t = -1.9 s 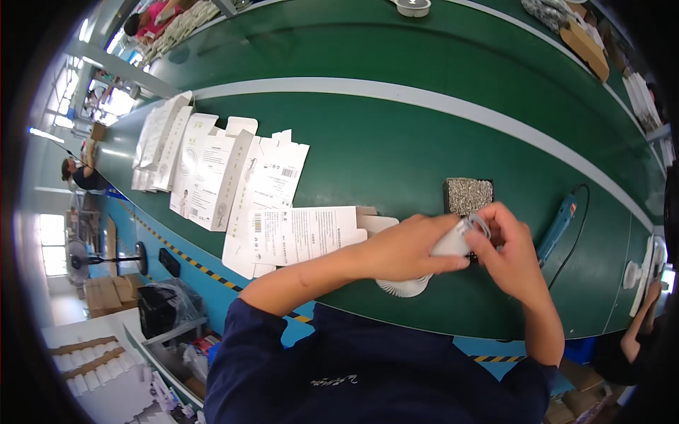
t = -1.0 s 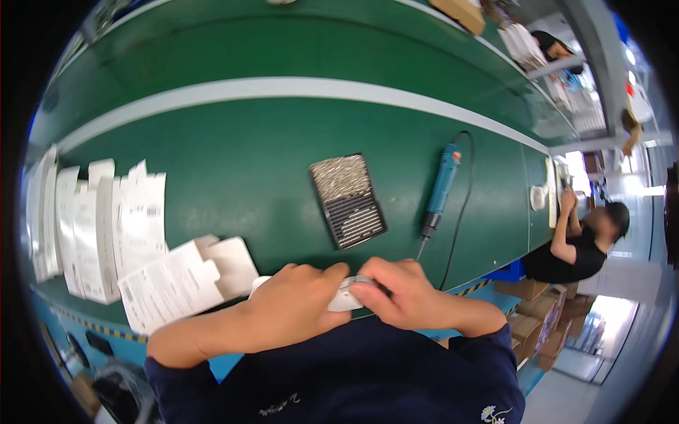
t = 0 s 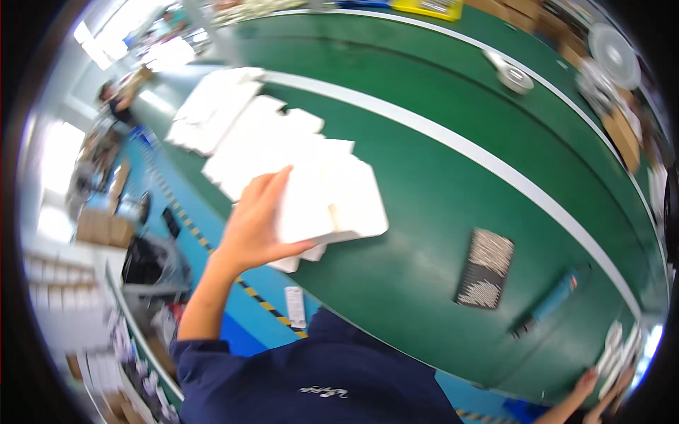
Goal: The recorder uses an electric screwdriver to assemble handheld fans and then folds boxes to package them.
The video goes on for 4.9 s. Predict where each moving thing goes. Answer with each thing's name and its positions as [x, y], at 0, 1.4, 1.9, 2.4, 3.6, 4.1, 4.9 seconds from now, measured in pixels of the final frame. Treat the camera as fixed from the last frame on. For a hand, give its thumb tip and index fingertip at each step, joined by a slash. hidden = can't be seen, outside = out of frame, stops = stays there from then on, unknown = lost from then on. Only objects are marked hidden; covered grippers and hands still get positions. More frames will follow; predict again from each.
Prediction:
white handheld fan: [509, 72] [532, 91] [406, 240] [424, 293] [432, 305] [441, 305] [442, 300]
teal electric screwdriver: [546, 304] [546, 304] [546, 304] [556, 305] [574, 304] [554, 325] [543, 319]
folded white fan box: [324, 201] [264, 144] stops
left hand: [313, 242]/[293, 166] [328, 231]/[328, 204] [413, 203]/[411, 170] [436, 276]/[433, 237] [451, 282]/[450, 252] stops
right hand: [587, 374]/[584, 370] [527, 104]/[547, 99] [461, 297]/[479, 261] [561, 302]/[562, 287] [574, 355]/[575, 269] [570, 370]/[579, 289] [540, 375]/[542, 277]

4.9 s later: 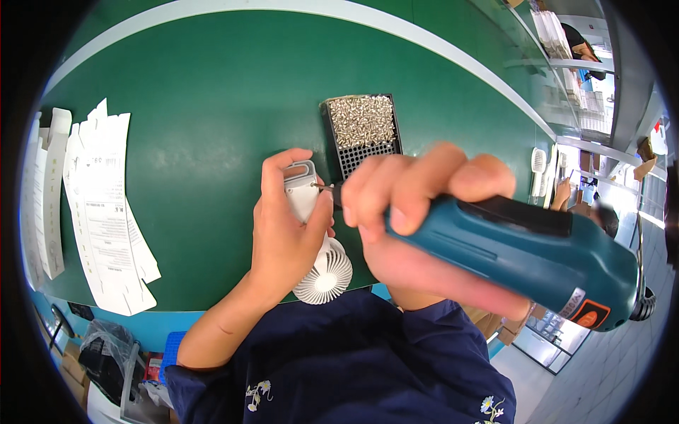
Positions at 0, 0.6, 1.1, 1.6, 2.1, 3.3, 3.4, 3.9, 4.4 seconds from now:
white handheld fan: [315, 235] [321, 251] [318, 236] [319, 238] [316, 241] [323, 240] [309, 242] [301, 250] [355, 301]
teal electric screwdriver: [499, 244] [534, 188] [522, 174] [516, 171] [525, 218] [544, 203] [505, 161] [485, 129] [496, 142]
left hand: [322, 194]/[305, 153] [294, 186]/[288, 164] [309, 188]/[296, 161] [316, 191]/[302, 162] [325, 193]/[308, 162] [336, 191]/[314, 157] [323, 190]/[301, 161] [308, 191]/[301, 168] [361, 306]/[354, 221]
right hand: [516, 328]/[488, 187] [524, 231]/[486, 146] [535, 228]/[507, 138] [532, 228]/[497, 133] [565, 281]/[560, 170] [590, 229]/[564, 165] [541, 157]/[511, 140] [476, 145]/[489, 135] [343, 296]/[353, 276]

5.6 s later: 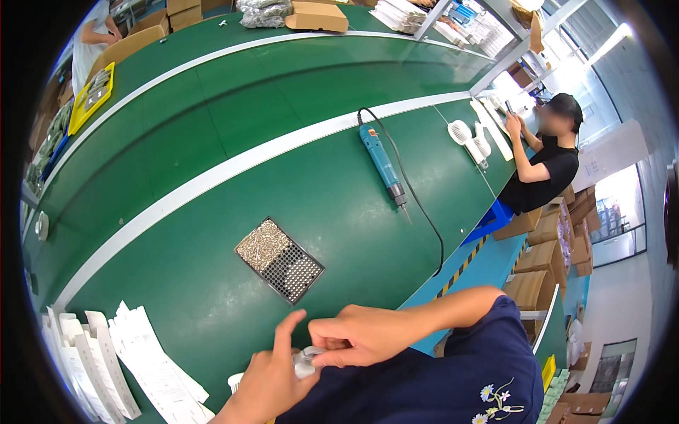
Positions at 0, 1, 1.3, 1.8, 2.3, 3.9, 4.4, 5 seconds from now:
white handheld fan: [297, 366] [464, 150] stops
white printed box blank: hidden [277, 397] [277, 397] [277, 397] [286, 396] [222, 328] [249, 391] outside
stack of flat white box blanks: [157, 369] [157, 369] [157, 369] [157, 369] hidden [170, 361] stops
left hand: [323, 374]/[301, 315] [253, 372]/[247, 367] [268, 409]/[264, 407] [283, 393]/[286, 410] [291, 380]/[277, 398] [201, 402]/[203, 364] [245, 408]/[232, 396] outside/[222, 422]
right hand: [319, 368]/[332, 353] [379, 131]/[376, 130] [377, 94]/[372, 91] [259, 416]/[225, 419] outside/[152, 421] [300, 359]/[290, 360] [292, 400]/[248, 357] outside

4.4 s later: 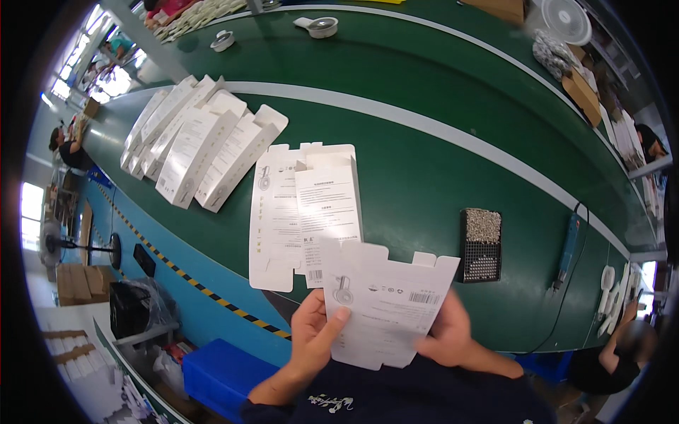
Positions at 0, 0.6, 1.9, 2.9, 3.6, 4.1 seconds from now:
white printed box blank: [384, 305] [308, 331] hidden hidden hidden [250, 357]
white handheld fan: [223, 41] [223, 41] [223, 41] [219, 56] [312, 58] [386, 184]
white handheld fan: [318, 26] [318, 26] [318, 26] [318, 26] [359, 66] [417, 139]
left hand: [344, 310]/[344, 293] [273, 298]/[294, 297] unknown
right hand: [412, 341]/[410, 283] [326, 385]/[306, 327] [256, 31]/[270, 13] [256, 61]/[256, 45] [308, 55]/[317, 26] [373, 177]/[379, 120]

